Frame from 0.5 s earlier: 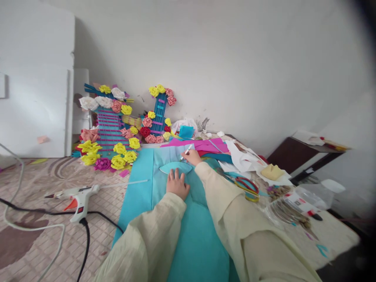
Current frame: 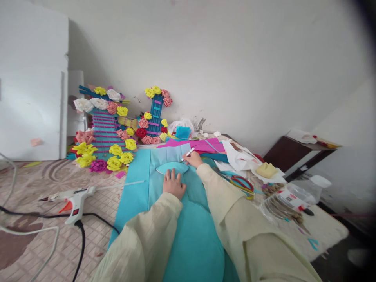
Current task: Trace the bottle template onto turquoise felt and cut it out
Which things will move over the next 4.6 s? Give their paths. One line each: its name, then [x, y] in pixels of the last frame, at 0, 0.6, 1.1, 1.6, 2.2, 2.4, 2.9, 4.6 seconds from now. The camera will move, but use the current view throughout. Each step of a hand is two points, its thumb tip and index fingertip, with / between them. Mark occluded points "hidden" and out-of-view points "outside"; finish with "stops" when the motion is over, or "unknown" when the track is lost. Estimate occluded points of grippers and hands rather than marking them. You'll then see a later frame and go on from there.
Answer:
white marker pen: [189, 154] [194, 158] [196, 160] [197, 162] [211, 161] [233, 183] [229, 244] outside
turquoise bottle-shaped template: [188, 229] [188, 229] [188, 229] [188, 229] [188, 229] [188, 229] [188, 229] [296, 265]
left hand: [182, 184]/[180, 176] [181, 184]/[180, 176] [181, 184]/[180, 176] [182, 184]/[180, 176] [181, 184]/[180, 176] [181, 183]/[181, 172] [154, 279]/[157, 256] unknown
right hand: [182, 157]/[183, 157] [188, 161]/[189, 160] [191, 163]/[191, 163] [191, 165]/[191, 164] [201, 161]/[200, 162] [224, 177]/[214, 172] [224, 234]/[219, 219] [349, 281]/[353, 265]

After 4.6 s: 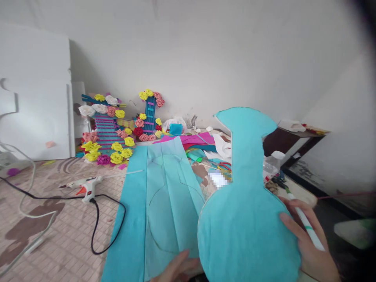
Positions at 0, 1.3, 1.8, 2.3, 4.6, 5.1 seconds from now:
white marker pen: [305, 222] [235, 232] [222, 231] [216, 220] [235, 220] [217, 207]
turquoise bottle-shaped template: [249, 210] [172, 206] [164, 208] [149, 181] [53, 148] [53, 148]
right hand: [278, 213]/[285, 205] [216, 222]/[226, 226] [202, 225]/[213, 226] [199, 211]/[206, 213] [219, 210]/[217, 203] [202, 201]/[201, 195]

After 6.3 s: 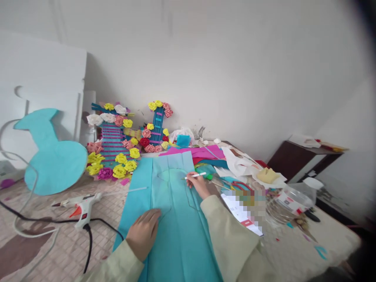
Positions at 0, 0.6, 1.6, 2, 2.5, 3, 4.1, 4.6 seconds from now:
white marker pen: [196, 175] [200, 176] [198, 176] [198, 177] [198, 177] [200, 175] [238, 255] [240, 273]
left hand: [157, 220]/[163, 215] [157, 219]/[161, 216] [157, 219]/[160, 218] [158, 219]/[161, 218] [158, 220]/[161, 219] [157, 219]/[160, 219] outside outside
right hand: [187, 175]/[185, 175] [194, 174]/[192, 175] [193, 175]/[191, 175] [193, 175]/[191, 175] [192, 175]/[191, 176] [194, 172]/[193, 173] [225, 250]/[219, 252] [231, 264]/[224, 266]

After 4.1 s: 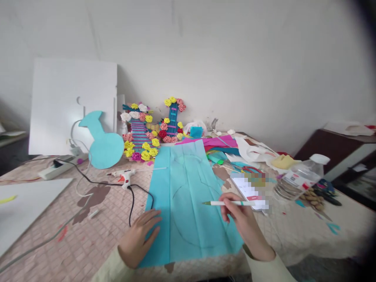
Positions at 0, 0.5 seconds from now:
left hand: [159, 228]/[164, 219] [98, 210]/[98, 210]

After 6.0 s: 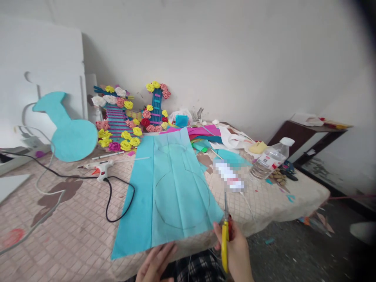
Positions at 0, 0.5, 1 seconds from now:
yellow and red handled scissors: [226, 231] [235, 220] [241, 210]
right hand: [215, 225]/[219, 225] [222, 215]/[228, 218] [225, 208]/[234, 210]

